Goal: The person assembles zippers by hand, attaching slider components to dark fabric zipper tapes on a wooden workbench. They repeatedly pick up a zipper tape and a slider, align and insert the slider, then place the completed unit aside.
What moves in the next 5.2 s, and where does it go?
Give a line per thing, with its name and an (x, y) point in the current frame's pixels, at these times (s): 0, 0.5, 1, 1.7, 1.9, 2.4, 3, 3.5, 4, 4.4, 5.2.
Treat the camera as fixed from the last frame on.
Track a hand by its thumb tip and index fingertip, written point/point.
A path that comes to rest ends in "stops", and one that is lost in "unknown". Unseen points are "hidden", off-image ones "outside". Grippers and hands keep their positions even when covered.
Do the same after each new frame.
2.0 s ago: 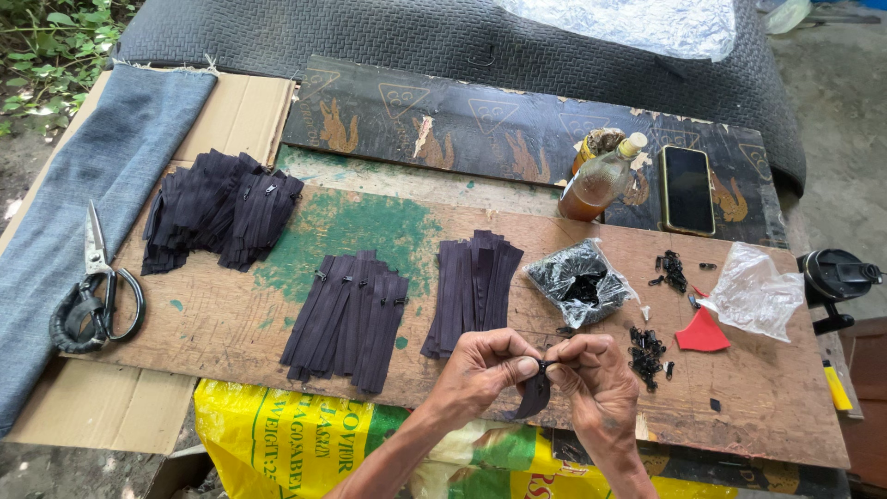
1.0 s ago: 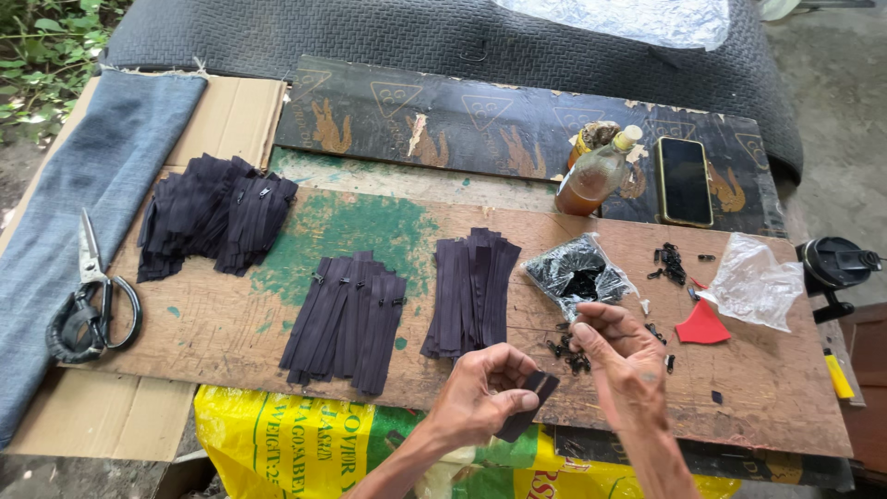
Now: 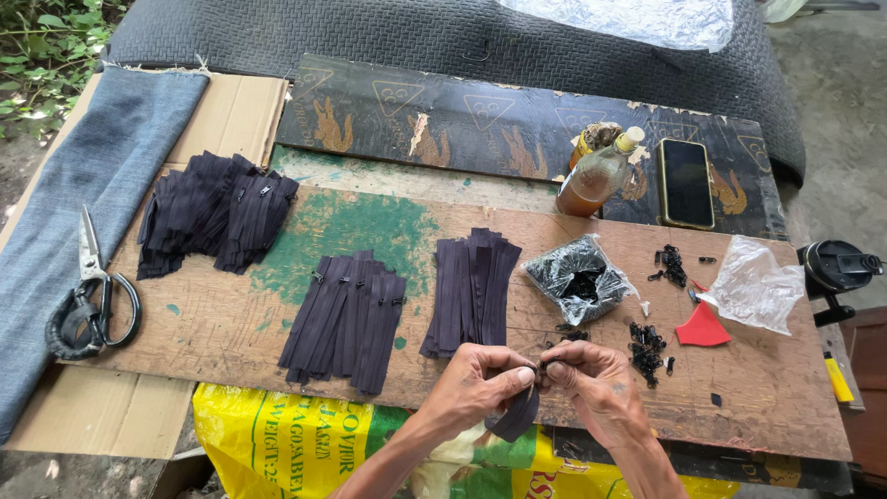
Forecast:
dark zipper tape: (520, 412) (518, 412) (520, 408) (522, 391) (522, 396) (526, 400) (526, 401) (528, 404) (529, 399) (527, 405) (528, 407)
small black zipper slider: (541, 371) (540, 371) (536, 363) (524, 353) (528, 360) (533, 365) (532, 367) (532, 371) (541, 371) stops
left hand: (531, 374)/(536, 377) (532, 374)/(534, 381) (531, 366)/(535, 370) (519, 359)/(522, 366) (521, 368)/(526, 375) (528, 375)/(529, 378) (525, 377)/(527, 382) (527, 382)/(526, 387) (531, 372)/(533, 375) stops
right hand: (555, 370)/(550, 357) (553, 372)/(547, 358) (545, 369)/(542, 359) (543, 371)/(543, 331) (546, 381)/(548, 332) (544, 387)/(544, 341) (545, 389)/(544, 345) (543, 389)/(540, 346) (547, 381)/(549, 351) (548, 382)/(545, 360) (548, 384)/(545, 364)

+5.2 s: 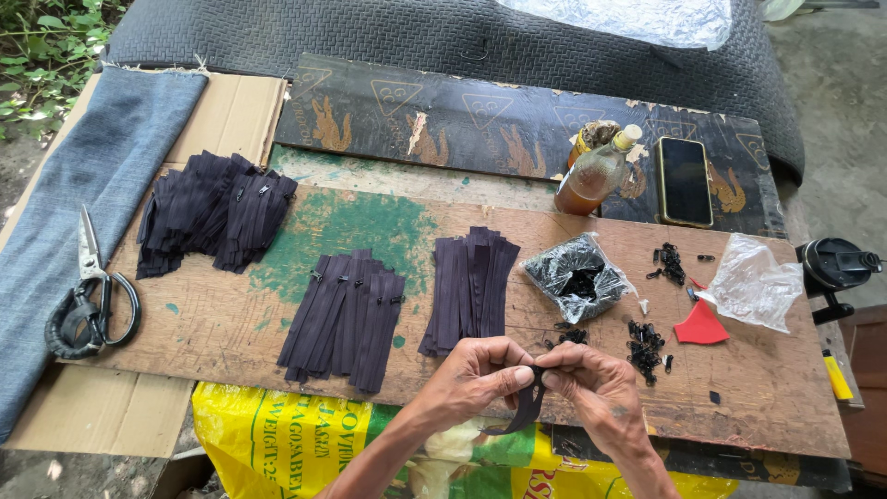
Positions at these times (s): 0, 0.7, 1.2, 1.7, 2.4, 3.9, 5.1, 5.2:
dark zipper tape: (527, 405) (533, 403) (533, 403) (524, 395) (522, 381) (515, 369) (513, 374) (510, 375)
small black zipper slider: (538, 370) (540, 370) (540, 364) (535, 361) (529, 356) (526, 346) (521, 346) hidden
left hand: (530, 372)/(536, 371) (529, 369)/(534, 373) (531, 367)/(533, 373) (525, 365)/(522, 369) (519, 354)/(523, 358) (527, 360)/(532, 325) (514, 331)/(516, 343) (513, 330)/(514, 342)
right hand: (547, 382)/(544, 362) (546, 377)/(554, 363) (548, 372)/(548, 367) (540, 367)/(540, 367) (533, 374)/(535, 356) (532, 351)/(536, 345) (530, 352)/(525, 348) (529, 355)/(522, 353)

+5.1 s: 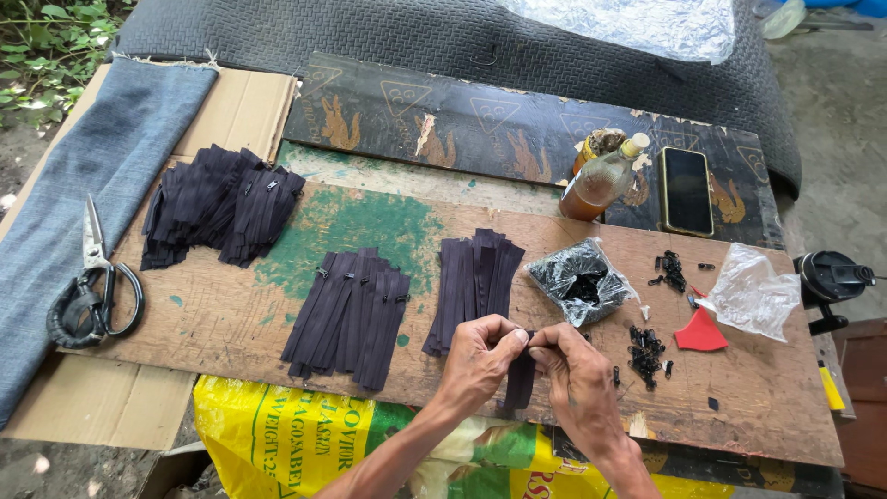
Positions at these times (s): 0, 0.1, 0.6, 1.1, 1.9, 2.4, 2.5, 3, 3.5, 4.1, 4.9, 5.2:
dark zipper tape: (521, 374) (518, 375) (517, 375) (535, 374) (490, 284) (494, 371) (497, 367) (514, 394) (537, 393) (545, 348) (543, 405) (535, 409)
left hand: (523, 331)/(524, 344) (522, 330)/(522, 343) (519, 328)/(522, 341) (542, 367)/(546, 350) (481, 263)/(482, 269) (494, 340)/(497, 331) (495, 342)/(496, 333) (522, 366)/(523, 358) (547, 359)/(545, 355) (502, 335)/(502, 329) (559, 386)/(548, 324) (558, 387)/(548, 367)
right hand: (539, 353)/(534, 349) (537, 355)/(531, 354) (537, 359)/(533, 358) (551, 359)/(552, 355) (639, 412)/(627, 402) (642, 348)/(649, 323) (612, 355)/(630, 323) (604, 353)/(607, 343) (564, 355)/(558, 346) (599, 377)/(593, 372) (561, 373)/(554, 372) (559, 368)/(553, 364)

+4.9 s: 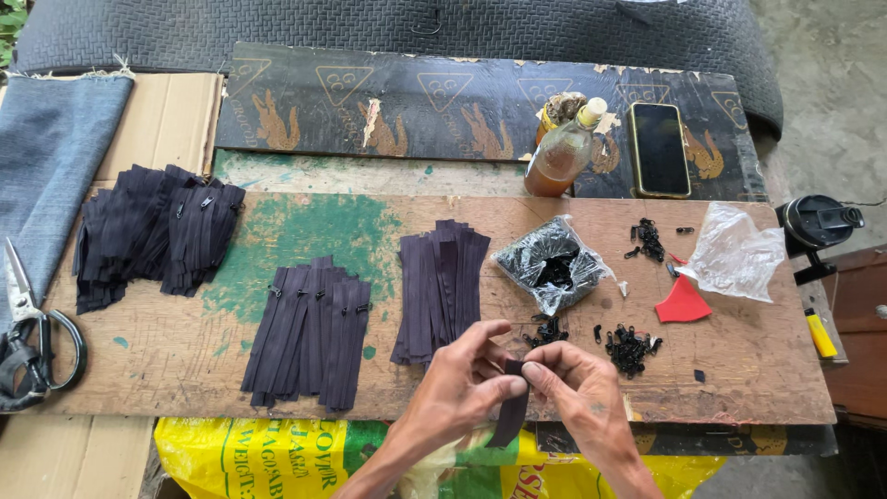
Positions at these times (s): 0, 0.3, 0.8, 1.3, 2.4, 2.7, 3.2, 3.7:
dark zipper tape: (511, 406) (505, 410) (502, 410) (504, 408) (481, 403) (483, 403) (489, 401) (492, 402)
left hand: (524, 388)/(510, 322) (525, 387)/(514, 365) (522, 384)/(516, 365) (507, 358)/(505, 357) (488, 370)/(493, 362) (493, 367)/(496, 357) (497, 363)/(503, 360) (494, 359)/(502, 359)
right hand: (529, 369)/(523, 367) (527, 363)/(522, 358) (529, 363)/(523, 359) (522, 358)/(517, 358) (593, 337)/(587, 326) (569, 336)/(558, 326) (564, 332)/(547, 321) (558, 325)/(545, 320)

